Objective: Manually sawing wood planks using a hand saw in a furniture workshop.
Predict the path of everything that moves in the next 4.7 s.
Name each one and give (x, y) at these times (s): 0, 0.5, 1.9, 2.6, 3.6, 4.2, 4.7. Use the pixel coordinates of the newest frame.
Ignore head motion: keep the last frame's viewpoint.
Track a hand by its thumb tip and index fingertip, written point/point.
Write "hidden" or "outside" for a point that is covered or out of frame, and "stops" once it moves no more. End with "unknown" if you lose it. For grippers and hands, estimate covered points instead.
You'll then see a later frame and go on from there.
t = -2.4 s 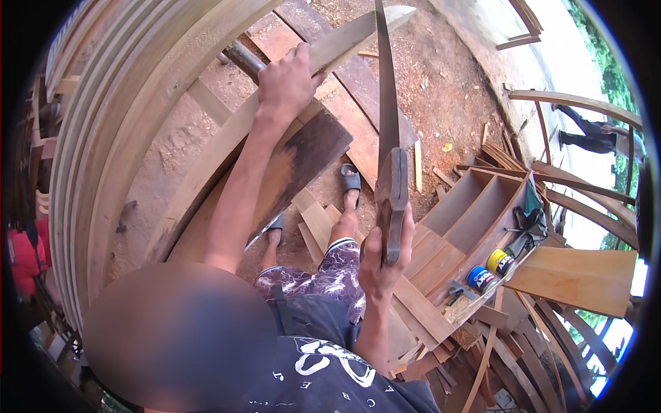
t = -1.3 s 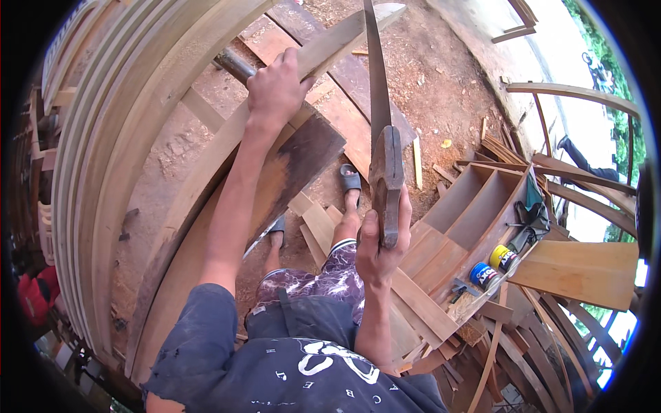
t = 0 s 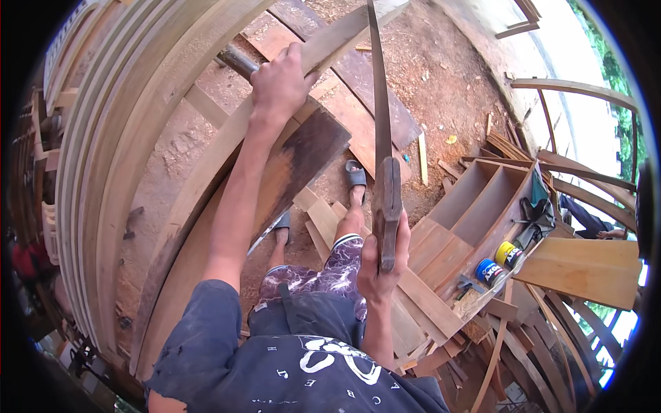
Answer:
hand saw: (383, 139) (395, 33) (378, 96) (386, 44) (382, 139) (381, 125) (387, 30)
long curved plank with dark-stained tapered end: (209, 173) (209, 162) (230, 146) (246, 131) (242, 137) (239, 142) (248, 136)
left hand: (316, 74)/(295, 57) (320, 67)/(302, 48) (328, 76)/(318, 30) (328, 74)/(319, 31) (322, 71)/(316, 26) (324, 74)/(316, 29) (328, 74)/(323, 30)
right hand: (374, 230)/(404, 199) (381, 109)/(409, 85) (372, 188)/(401, 159) (381, 115)/(404, 92) (373, 228)/(400, 203) (376, 221)/(399, 194) (382, 91)/(402, 70)

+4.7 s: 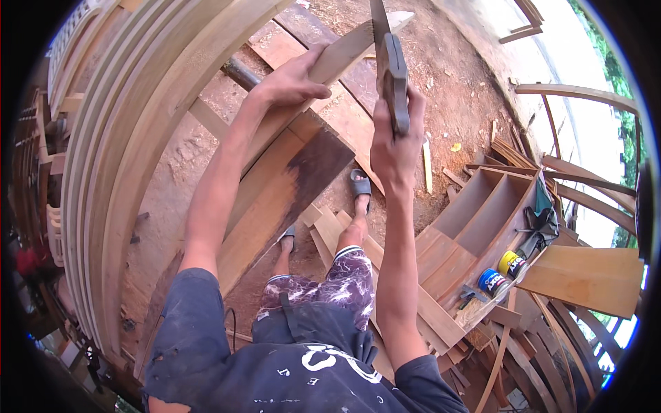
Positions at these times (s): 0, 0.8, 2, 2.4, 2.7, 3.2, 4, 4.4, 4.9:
hand saw: (385, 46) (378, 166) (382, 43) (388, 196) (382, 42) (378, 114) (384, 29) (383, 186) (379, 140)
right hand: (381, 111)/(401, 88) (370, 261)/(395, 239) (385, 112)/(402, 93) (374, 297)/(397, 276) (381, 108)/(397, 90) (376, 201)/(399, 179) (381, 85)/(396, 70) (374, 270)/(397, 253) (374, 231)/(394, 211)

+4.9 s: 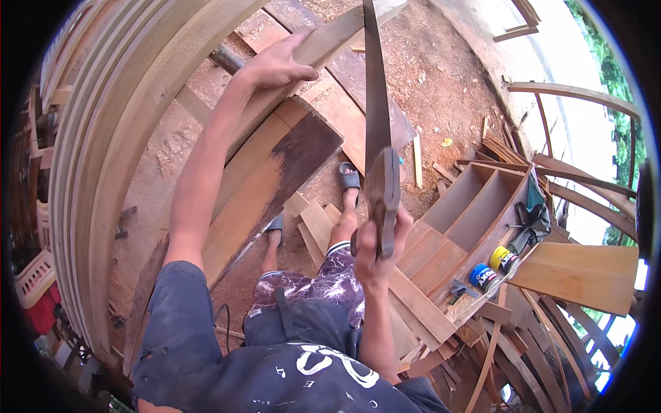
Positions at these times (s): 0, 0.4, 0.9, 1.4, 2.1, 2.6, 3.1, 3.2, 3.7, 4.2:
hand saw: (378, 129) (391, 31) (375, 128) (381, 174) (379, 185) (377, 115) (393, 19) (384, 57) (387, 41) (370, 143)
long curved plank with dark-stained tapered end: (233, 139) (240, 140) (238, 145) (241, 141) (246, 137) (236, 142) (247, 137) (243, 139) stops
left hand: (317, 74)/(313, 26) (327, 75)/(326, 27) (323, 76)/(318, 27) (326, 77)/(320, 30) (325, 78)/(322, 29) (319, 77)/(318, 30) (330, 81)/(329, 34) (325, 80)/(323, 33) (324, 74)/(323, 28) (319, 73)/(317, 31)
right hand: (369, 222)/(390, 203) (381, 89)/(402, 72) (365, 213)/(391, 191) (368, 269)/(395, 248) (362, 284)/(386, 266) (372, 212)/(395, 189) (390, 63)/(403, 56) (383, 129)/(401, 113) (378, 102)/(399, 88) (357, 223)/(381, 204)

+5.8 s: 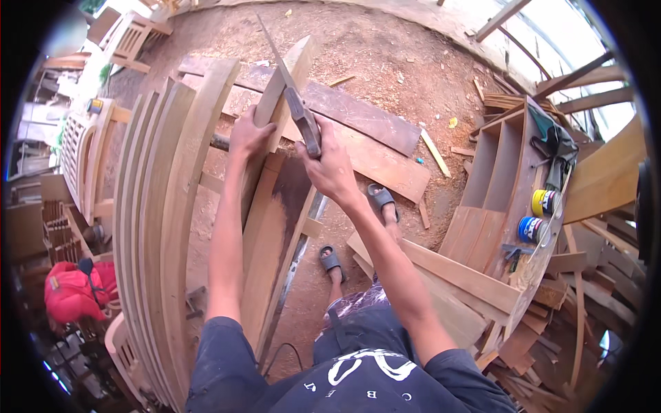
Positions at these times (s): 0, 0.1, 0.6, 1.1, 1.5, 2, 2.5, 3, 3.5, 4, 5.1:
hand saw: (291, 91) (301, 85) (313, 74) (298, 69) (322, 71) (295, 70) (324, 57) (364, 64) (503, 162) (558, 307) (512, 255)
long curved plank with dark-stained tapered end: (251, 181) (252, 180) (227, 294) (238, 285) (242, 282) (228, 253) (235, 264) (234, 267) (222, 190) (229, 198) (217, 241)
left hand: (279, 124)/(263, 107) (275, 130)/(256, 111) (285, 133)/(257, 127) (285, 123)/(266, 118) (295, 119)/(281, 114) (274, 124)/(252, 124) (259, 156)/(232, 155) (260, 160)/(233, 154) (230, 157)/(210, 152) (231, 151)/(208, 147) (237, 184)/(211, 173)
right hand: (306, 143)/(324, 117) (303, 142)/(322, 116) (325, 129)/(339, 110) (322, 122)/(333, 107) (337, 120)/(347, 106) (323, 120)/(337, 105) (356, 115)/(376, 99) (395, 135)/(392, 134) (464, 237)/(493, 229) (510, 299)/(530, 312) (515, 253)/(521, 259)

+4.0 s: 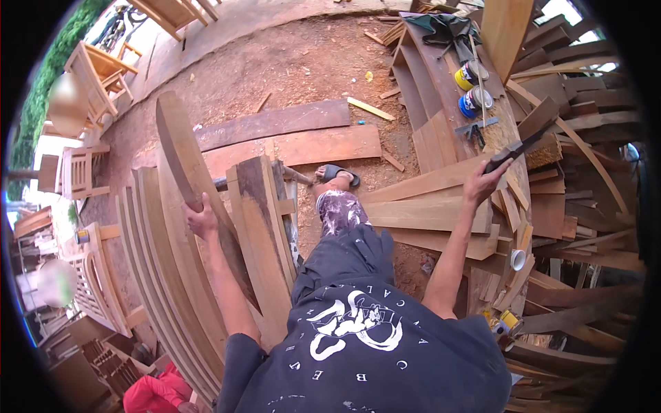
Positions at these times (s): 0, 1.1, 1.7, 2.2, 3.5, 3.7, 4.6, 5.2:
hand saw: (532, 134) (478, 137) hidden hidden hidden hidden hidden hidden
long curved plank with dark-stained tapered end: (222, 229) (228, 263) (250, 299) (261, 329) (299, 340) (301, 338) (303, 353) (299, 397)
left hand: (204, 194)/(187, 202) (220, 213)/(199, 217) (279, 339)/(270, 345) (297, 368)/(293, 377) (312, 364)/(303, 365) (314, 355)/(303, 355) (314, 361)/(310, 359) (305, 405)/(298, 404)
right hand: (485, 161)/(512, 158) (477, 133)/(487, 134) (294, 164)/(290, 153) (245, 298)/(235, 296) (298, 319)/(289, 318) (296, 319)/(293, 317) (281, 325)/(276, 322) (267, 344)/(260, 346)

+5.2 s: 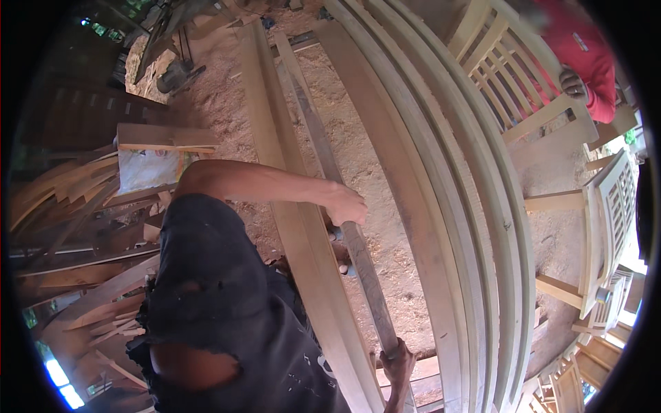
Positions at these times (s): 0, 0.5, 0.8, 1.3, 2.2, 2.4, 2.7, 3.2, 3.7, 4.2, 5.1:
hand saw: hidden hidden hidden hidden (224, 410) (224, 410) (224, 410) (224, 410) (224, 410) (230, 410) outside
long curved plank with dark-stained tapered end: (351, 232) (344, 189) (322, 187) (366, 300) (382, 337) (384, 328) (385, 332) (402, 361) (400, 397) (403, 405) (395, 398)
left hand: (340, 222)/(351, 220) (329, 179)/(348, 177) (308, 169)/(324, 166) (322, 167)/(332, 163) (343, 187)/(333, 181) (351, 184)/(350, 180) (378, 233)/(379, 230) (390, 356)/(410, 346) (394, 402)/(411, 398) (400, 412)/(420, 408) outside/(416, 412)
right hand: (383, 353)/(395, 340) (371, 325)/(387, 312) (354, 300)/(366, 291) (378, 283)/(376, 292) (379, 311)/(381, 310) (386, 314)/(390, 314) (351, 334)/(360, 340) (277, 380)/(279, 379) outside outside outside

